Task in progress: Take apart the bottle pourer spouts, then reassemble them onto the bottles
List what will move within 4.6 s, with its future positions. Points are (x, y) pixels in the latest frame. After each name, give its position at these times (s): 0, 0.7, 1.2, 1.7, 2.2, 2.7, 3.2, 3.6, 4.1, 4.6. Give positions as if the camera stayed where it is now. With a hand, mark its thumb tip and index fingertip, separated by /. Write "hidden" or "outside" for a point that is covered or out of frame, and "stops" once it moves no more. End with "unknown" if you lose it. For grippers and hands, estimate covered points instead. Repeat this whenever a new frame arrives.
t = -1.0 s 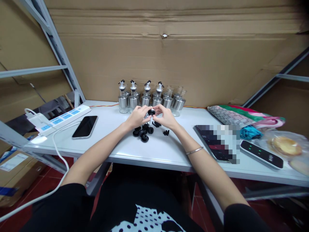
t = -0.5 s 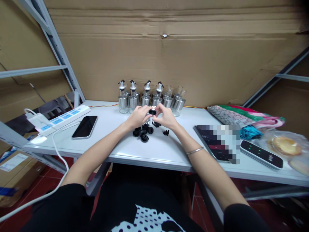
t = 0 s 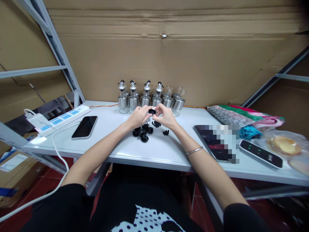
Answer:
left hand: (151, 114)/(153, 109) (150, 113)/(152, 105) (149, 114)/(152, 108) (149, 116)/(152, 109) (148, 117)/(151, 109) (149, 116)/(149, 112) (148, 117)/(148, 115) (149, 115)/(150, 110) (149, 114)/(155, 110) (153, 118)/(156, 112)
right hand: (153, 116)/(157, 112) (151, 113)/(151, 108) (153, 114)/(153, 109) (154, 116)/(152, 111) (153, 117)/(152, 111) (153, 116)/(153, 111) (153, 117)/(155, 113) (154, 116)/(154, 111) (155, 106)/(155, 109) (159, 103)/(156, 110)

